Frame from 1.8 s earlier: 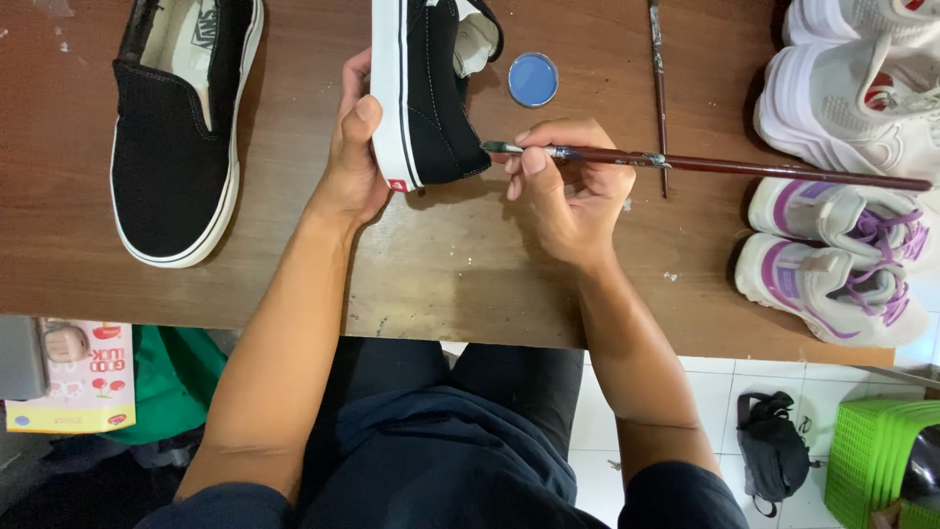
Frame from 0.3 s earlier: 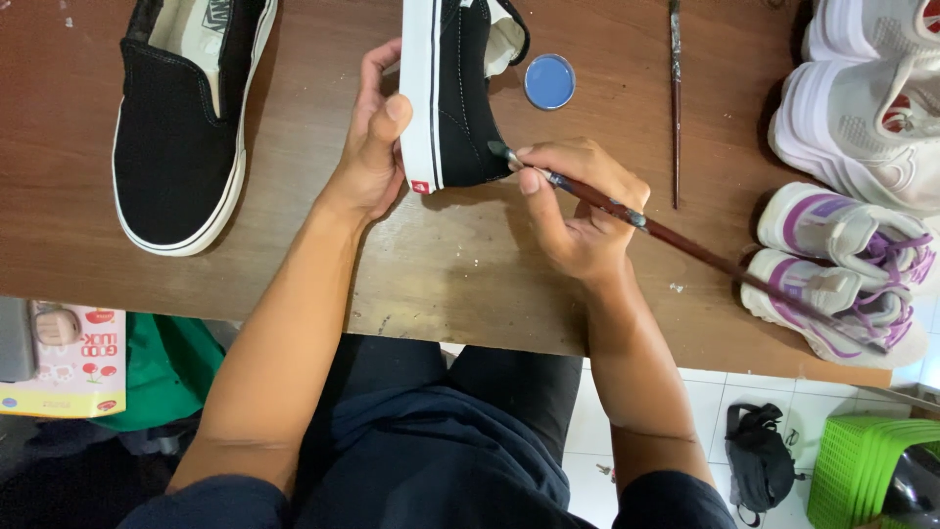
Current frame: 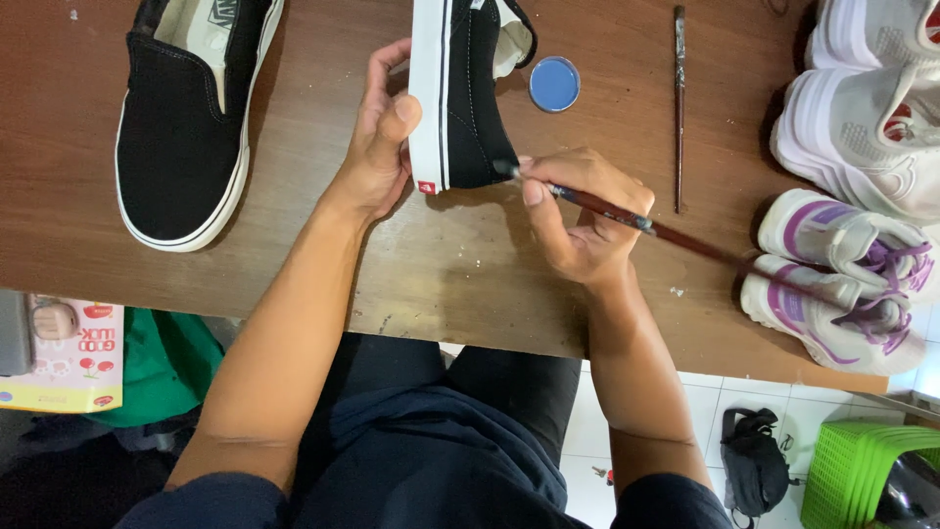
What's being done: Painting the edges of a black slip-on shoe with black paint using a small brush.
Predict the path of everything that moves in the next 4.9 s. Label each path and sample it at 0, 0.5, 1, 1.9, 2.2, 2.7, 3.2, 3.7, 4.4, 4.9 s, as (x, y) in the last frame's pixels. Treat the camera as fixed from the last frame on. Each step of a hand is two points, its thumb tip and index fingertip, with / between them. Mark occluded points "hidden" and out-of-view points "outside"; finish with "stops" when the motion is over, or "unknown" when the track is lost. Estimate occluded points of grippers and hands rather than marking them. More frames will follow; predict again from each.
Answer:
long paintbrush with dark red handle: (690, 245) (679, 254) (679, 253) (707, 248) (702, 243) (642, 257) (647, 259) (656, 250) (661, 255) (649, 263)
left hand: (413, 108)/(421, 48) (416, 113)/(419, 50) (430, 121)/(414, 42) (443, 134)/(414, 36) (446, 134)/(410, 36) (451, 142)/(409, 34) (457, 145)/(407, 33) (464, 152)/(409, 35) (454, 146)/(410, 35) (450, 140)/(408, 32)
right hand: (530, 176)/(526, 178) (519, 180)/(514, 185) (524, 175)/(520, 180) (528, 174)/(522, 186) (524, 174)/(518, 183) (524, 160)/(516, 153) (535, 166)/(521, 153) (535, 165)/(519, 159) (543, 168)/(525, 164) (533, 166)/(517, 156)

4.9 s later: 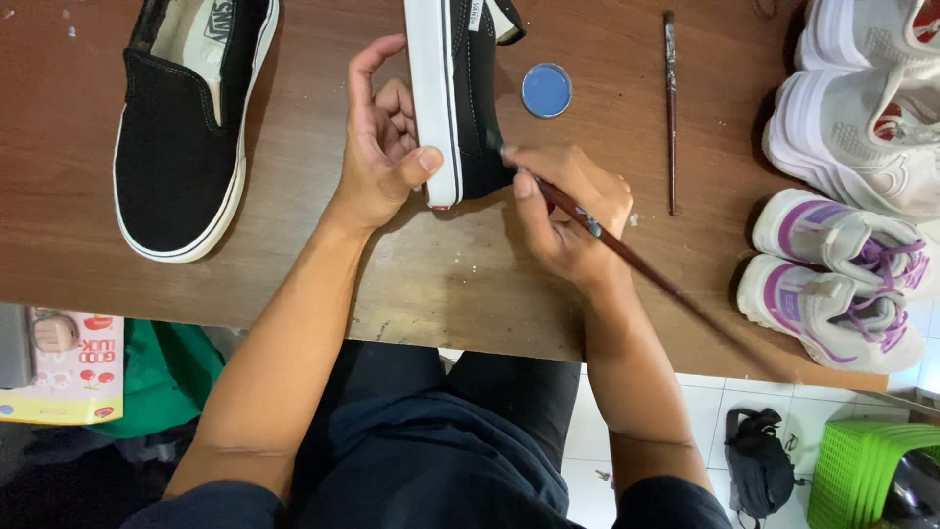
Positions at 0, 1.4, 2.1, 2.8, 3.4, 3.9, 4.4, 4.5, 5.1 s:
long paintbrush with dark red handle: (640, 266) (574, 256) (596, 262) (573, 253) (632, 278) (625, 279) (613, 287) (608, 288) (648, 299)
left hand: (442, 148)/(399, 43) (456, 151)/(387, 43) (450, 144)/(377, 39) (458, 152)/(386, 45) (430, 134)/(379, 41) (416, 128)/(390, 42) (421, 127)/(395, 42) (423, 128)/(394, 42) (421, 125)/(387, 39)
right hand: (524, 172)/(508, 163) (515, 169)/(502, 156) (521, 165)/(515, 152) (518, 164)/(506, 156) (523, 190)/(518, 187) (520, 196)/(512, 188) (521, 203)/(510, 200) (518, 198)/(505, 195) (522, 206)/(517, 217)

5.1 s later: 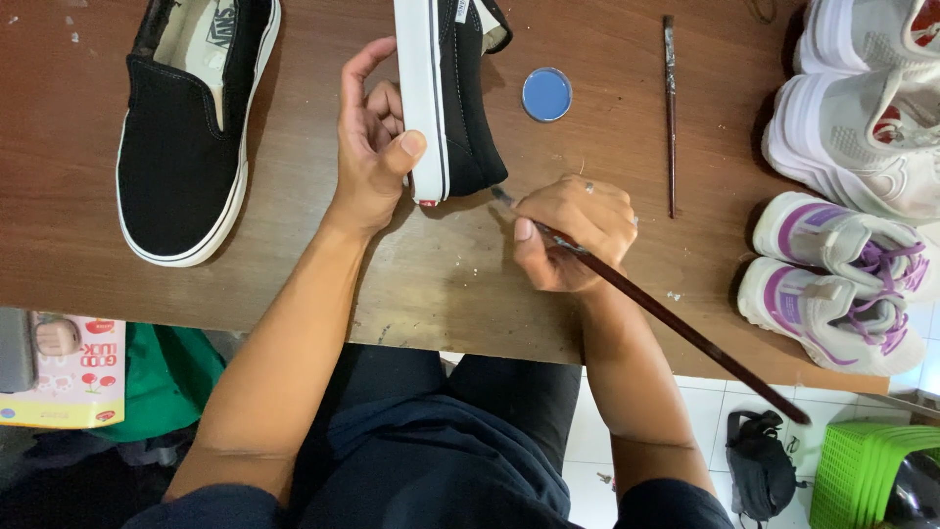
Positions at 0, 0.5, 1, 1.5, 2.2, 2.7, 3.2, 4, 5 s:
black slip-on shoe with white sole: (445, 76) (438, 75) (425, 68) (433, 72) (457, 74) (449, 72) (438, 74) (458, 75) (459, 76)
long paintbrush with dark red handle: (649, 304) (659, 315) (602, 305) (612, 313) (614, 272) (762, 142) (709, 96) (688, 97) (729, 96)
left hand: (423, 131)/(390, 46) (392, 122)/(398, 54) (373, 111)/(396, 56) (394, 124)/(392, 52) (449, 157)/(399, 49) (403, 119)/(421, 54) (378, 107)/(419, 63) (408, 106)/(419, 54) (413, 102)/(435, 48)
right hand: (524, 212)/(519, 222) (533, 218)/(524, 226) (511, 219)/(503, 215) (515, 218)/(507, 214) (537, 194)/(527, 191) (644, 100)/(639, 100) (596, 91)/(590, 88) (583, 97)/(575, 96) (616, 102)/(607, 97)

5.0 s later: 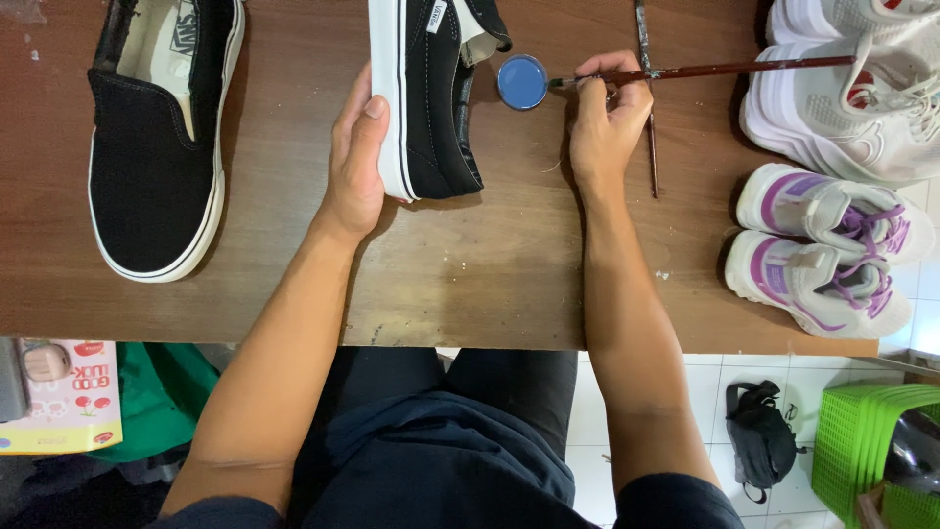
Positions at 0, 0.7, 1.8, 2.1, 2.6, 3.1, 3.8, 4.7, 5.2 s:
black slip-on shoe with white sole: (427, 68) (428, 67) (445, 77) (445, 77) (440, 77) (438, 78) (431, 74) (440, 73) (455, 79)
long paintbrush with dark red handle: (701, 71) (729, 88) (651, 244) (607, 248) (601, 243) (621, 256) (591, 266) (620, 238) (616, 229)
left hand: (382, 97)/(401, 41) (385, 107)/(385, 39) (424, 145)/(394, 57) (425, 147)/(393, 56) (427, 153)/(390, 64) (430, 154)/(390, 64) (428, 150)/(382, 60) (411, 138)/(387, 52) (421, 151)/(402, 60)
right hand: (590, 84)/(581, 79) (610, 67)/(611, 65) (504, 166)/(501, 176) (507, 150)/(509, 148) (510, 149)/(514, 136) (497, 165)/(493, 168) (489, 165)/(485, 162) (517, 154)/(515, 144) (516, 149)/(516, 135)

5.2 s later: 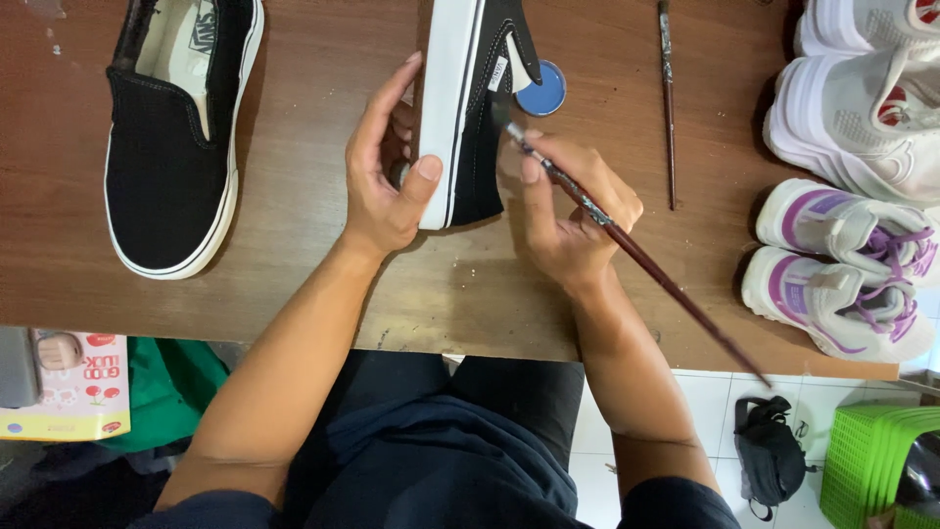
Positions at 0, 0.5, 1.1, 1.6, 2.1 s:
long paintbrush with dark red handle: (630, 245) (638, 254) (640, 257) (701, 259) (651, 254)
left hand: (433, 160)/(417, 66) (435, 161)/(416, 67) (430, 160)/(419, 66) (421, 153)/(415, 66) (413, 136)/(404, 61)
right hand: (530, 160)/(531, 146) (536, 168)/(535, 158) (542, 166)/(540, 154) (535, 186)/(529, 184) (512, 192)/(503, 192)

